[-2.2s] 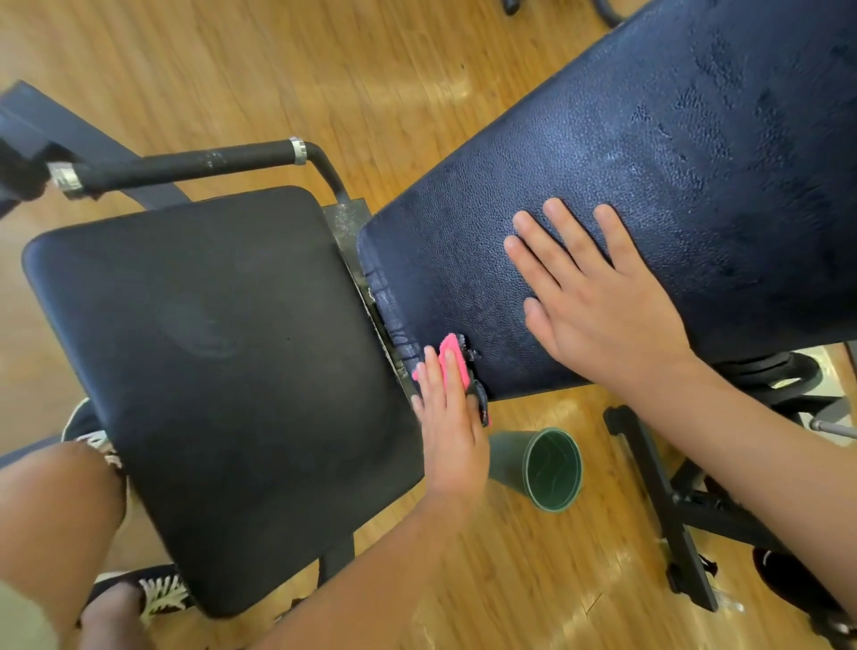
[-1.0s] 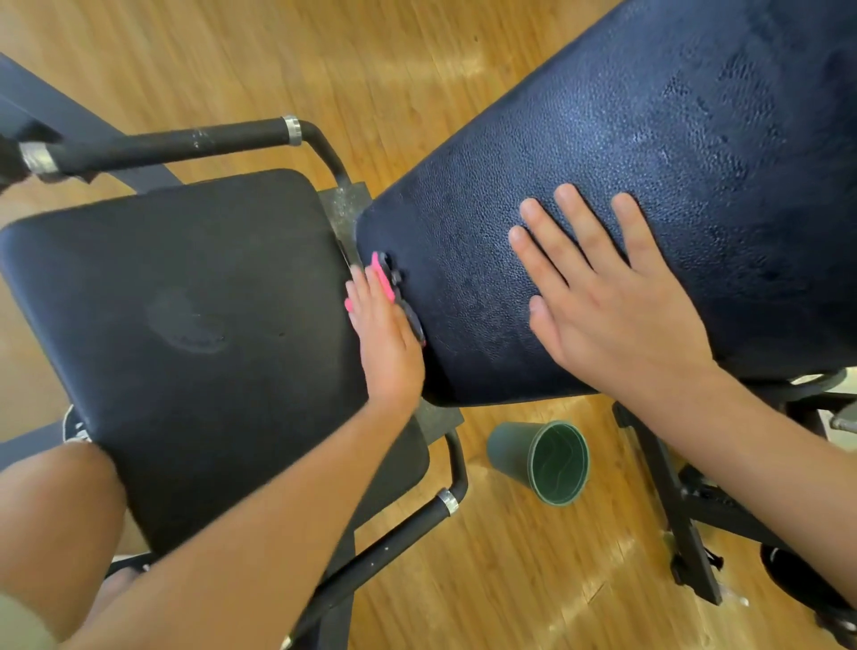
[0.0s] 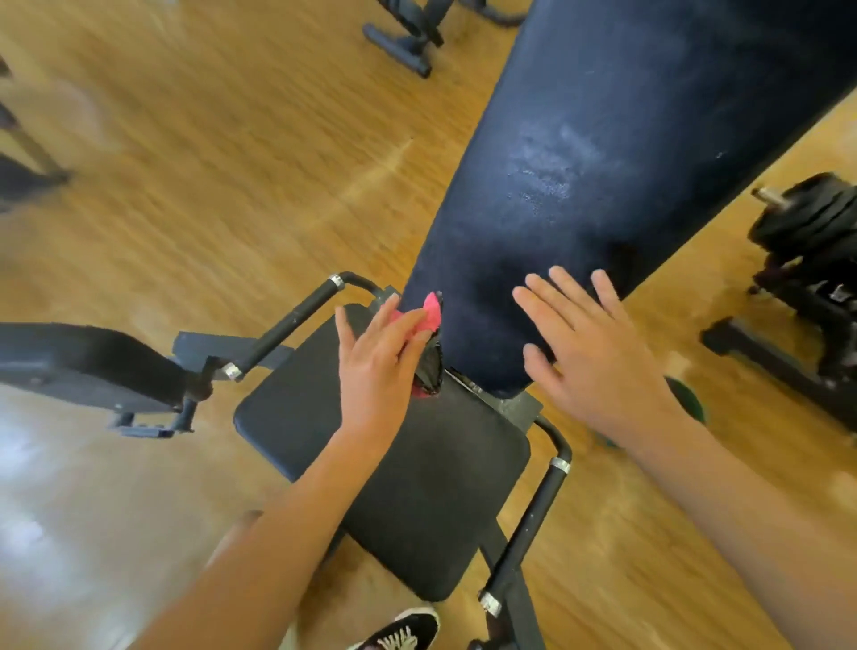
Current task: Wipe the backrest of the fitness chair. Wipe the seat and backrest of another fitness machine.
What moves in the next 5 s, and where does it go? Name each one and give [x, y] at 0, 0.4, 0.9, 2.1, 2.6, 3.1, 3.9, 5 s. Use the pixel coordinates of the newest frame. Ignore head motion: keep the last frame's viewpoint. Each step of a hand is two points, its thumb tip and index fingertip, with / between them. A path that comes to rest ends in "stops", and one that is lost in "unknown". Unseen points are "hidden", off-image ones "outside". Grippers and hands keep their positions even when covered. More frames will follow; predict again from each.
pink and black cleaning cloth: [427, 338] [496, 293] outside hidden hidden outside outside outside
left hand: [416, 325]/[426, 316] [481, 270]/[494, 262] outside unknown
right hand: [529, 337]/[526, 289] [609, 426]/[690, 354] unknown

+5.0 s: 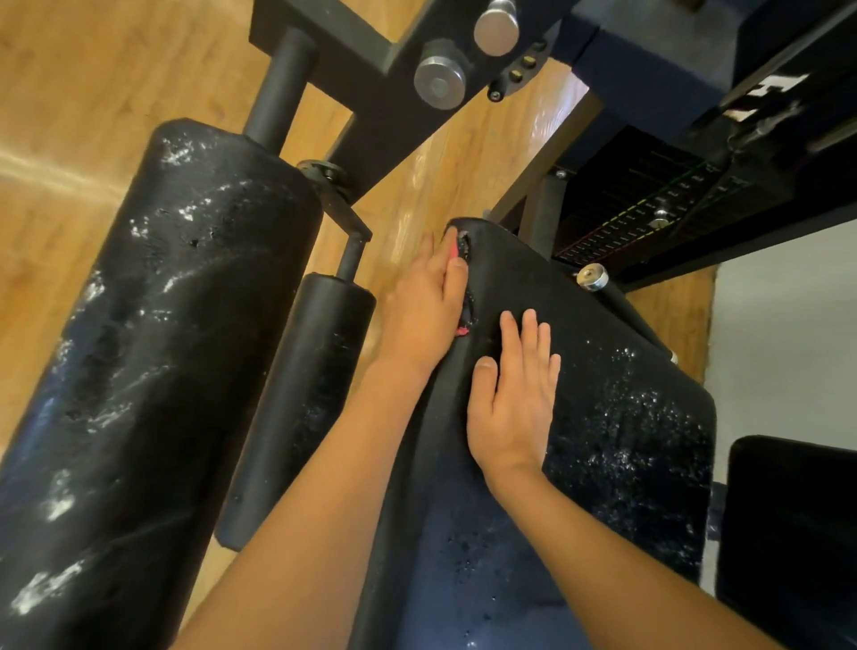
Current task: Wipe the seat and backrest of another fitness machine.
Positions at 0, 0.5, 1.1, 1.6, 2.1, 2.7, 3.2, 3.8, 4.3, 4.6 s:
pink and black cleaning cloth: [462, 281] [474, 261] [442, 356] [426, 417] [415, 459] [397, 516] [386, 550] [367, 634] [437, 377] [459, 307]
left hand: [459, 256]/[457, 226] [467, 229]/[459, 196] [442, 341]/[427, 294] [422, 410]/[407, 354] [415, 465]/[403, 408] [402, 521]/[390, 464] [389, 552]/[374, 498] [386, 642]/[373, 576] [438, 381]/[416, 333] [464, 308]/[443, 264]
right hand: [495, 357]/[510, 313] [495, 358]/[511, 311] [495, 355]/[512, 311] [493, 354]/[510, 310] [494, 357]/[511, 313] [495, 357]/[512, 313] [495, 356]/[511, 312] [517, 374]/[530, 331] [534, 405]/[545, 363] [534, 405]/[545, 362]

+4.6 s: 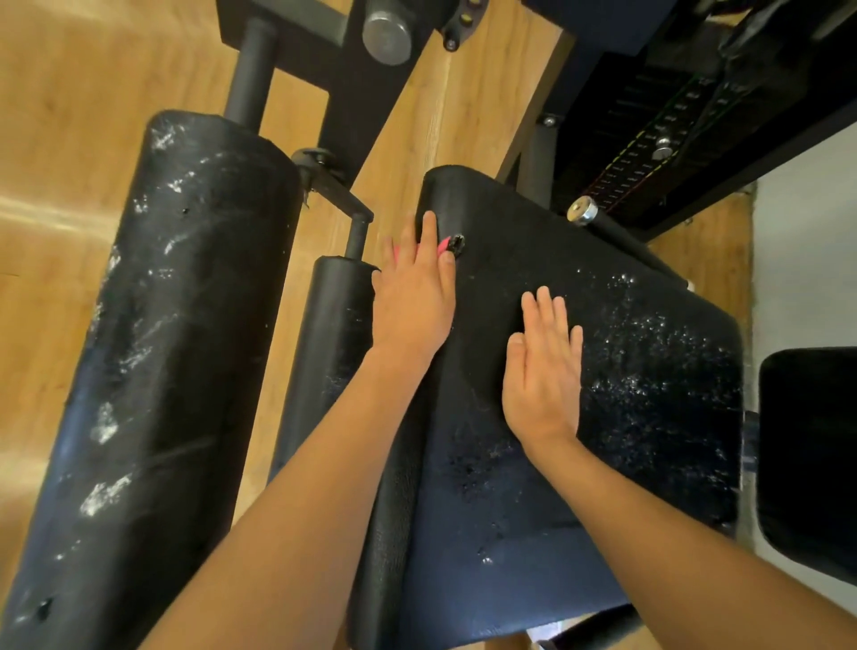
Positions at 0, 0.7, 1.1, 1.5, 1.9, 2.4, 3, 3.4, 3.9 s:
pink and black cleaning cloth: [441, 251] [456, 174] [459, 166] [460, 201] [451, 282] [435, 387] [410, 565] [401, 558] [421, 468]
left hand: [443, 249]/[421, 213] [461, 168]/[434, 142] [482, 169]/[465, 137] [468, 208]/[452, 171] [462, 292]/[443, 246] [445, 400]/[427, 347] [436, 576]/[414, 518] [442, 564]/[417, 504] [456, 462]/[424, 415]

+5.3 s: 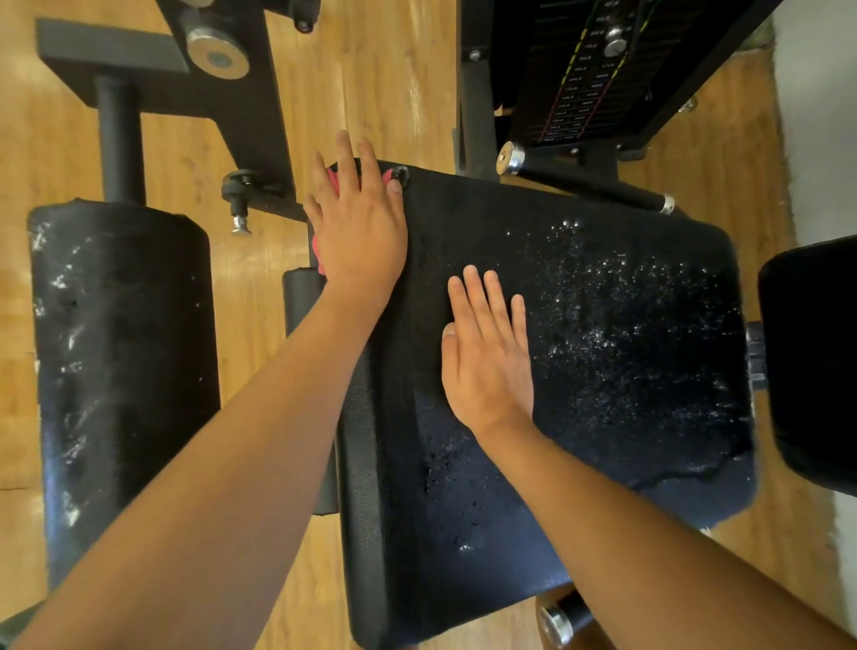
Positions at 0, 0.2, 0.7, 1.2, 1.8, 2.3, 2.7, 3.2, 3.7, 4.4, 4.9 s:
pink and black cleaning cloth: [356, 198] [357, 188] [366, 189] [387, 259] [396, 420] [404, 526] [419, 530] [432, 520] [438, 399] [430, 228] [430, 180]
left hand: [386, 179]/[354, 144] [389, 164]/[358, 126] [406, 184]/[381, 142] [425, 253]/[400, 210] [435, 425]/[412, 376] [451, 541]/[433, 483] [449, 538]/[435, 482] [465, 522]/[433, 468] [464, 403]/[428, 359] [454, 227]/[426, 186] [461, 174]/[433, 138]
right hand: [457, 325]/[461, 279] [458, 323]/[461, 279] [464, 321]/[464, 275] [546, 336]/[553, 289] stops

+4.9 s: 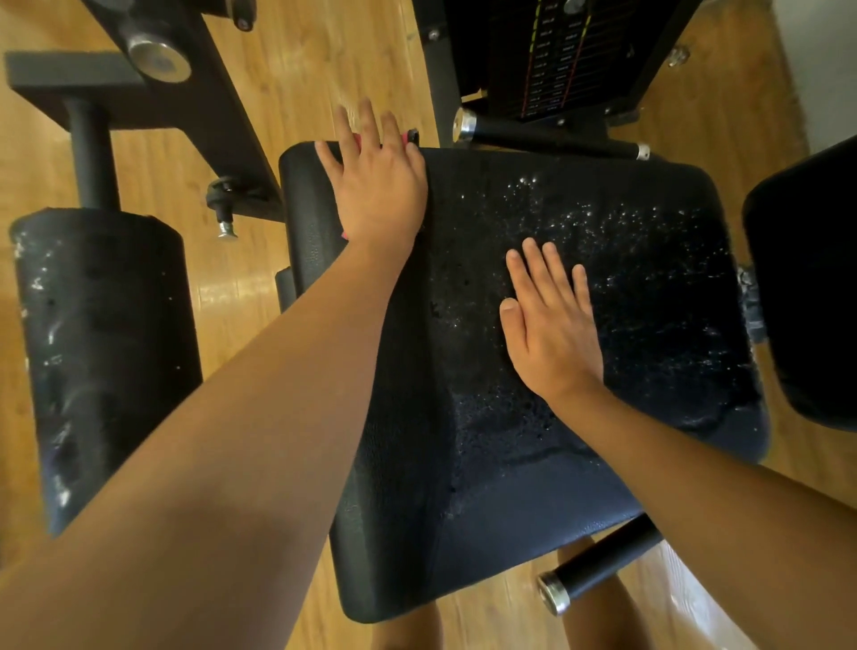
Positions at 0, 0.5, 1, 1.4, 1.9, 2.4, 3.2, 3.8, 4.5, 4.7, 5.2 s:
pink and black cleaning cloth: [380, 154] [402, 171] [431, 273] [443, 371] [461, 454] [478, 506] [472, 402] [429, 249] [418, 178] [439, 180] [454, 196]
left hand: [407, 143]/[379, 113] [420, 158]/[387, 119] [451, 264]/[415, 223] [463, 366]/[427, 324] [490, 451]/[448, 405] [510, 500]/[472, 449] [497, 390]/[457, 350] [453, 229]/[420, 192] [442, 145]/[408, 115] [467, 149]/[434, 119] [491, 186]/[466, 150]
right hand: [514, 297]/[521, 251] [516, 296]/[521, 249] [513, 296]/[518, 248] [514, 297]/[520, 249] [512, 297]/[518, 250] [605, 342]/[620, 293] [612, 346]/[623, 299] stops

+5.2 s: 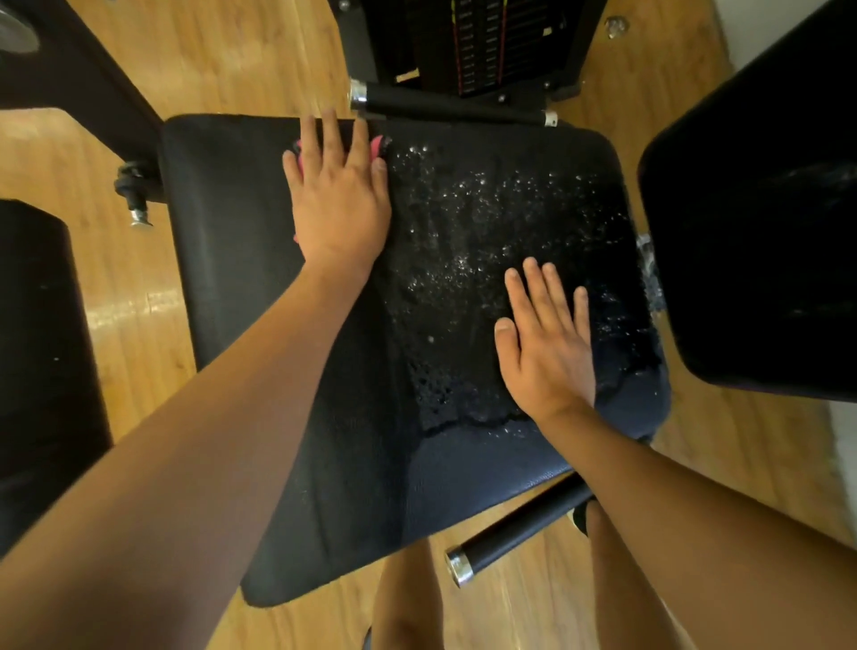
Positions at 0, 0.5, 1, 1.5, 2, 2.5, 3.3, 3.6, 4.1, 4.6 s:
pink and black cleaning cloth: [340, 168] [368, 273] [399, 436] [424, 450] [417, 362] [387, 226] [379, 203] [373, 192] [389, 162] [410, 253]
left hand: [373, 155]/[350, 118] [403, 269]/[382, 227] [434, 429]/[416, 383] [461, 442]/[440, 393] [443, 343]/[412, 304] [413, 192]/[380, 162] [277, 218]/[249, 176] [278, 217]/[248, 175] [283, 216]/[254, 172] [292, 213]/[264, 169]
right hand: [511, 316]/[521, 270] [508, 316]/[518, 269] [510, 316]/[520, 268] [509, 316]/[519, 268] [509, 318]/[519, 270] [510, 318]/[520, 272] [369, 218]/[383, 166] [356, 176]/[358, 138] [377, 159]/[382, 105] [401, 257]/[413, 208]

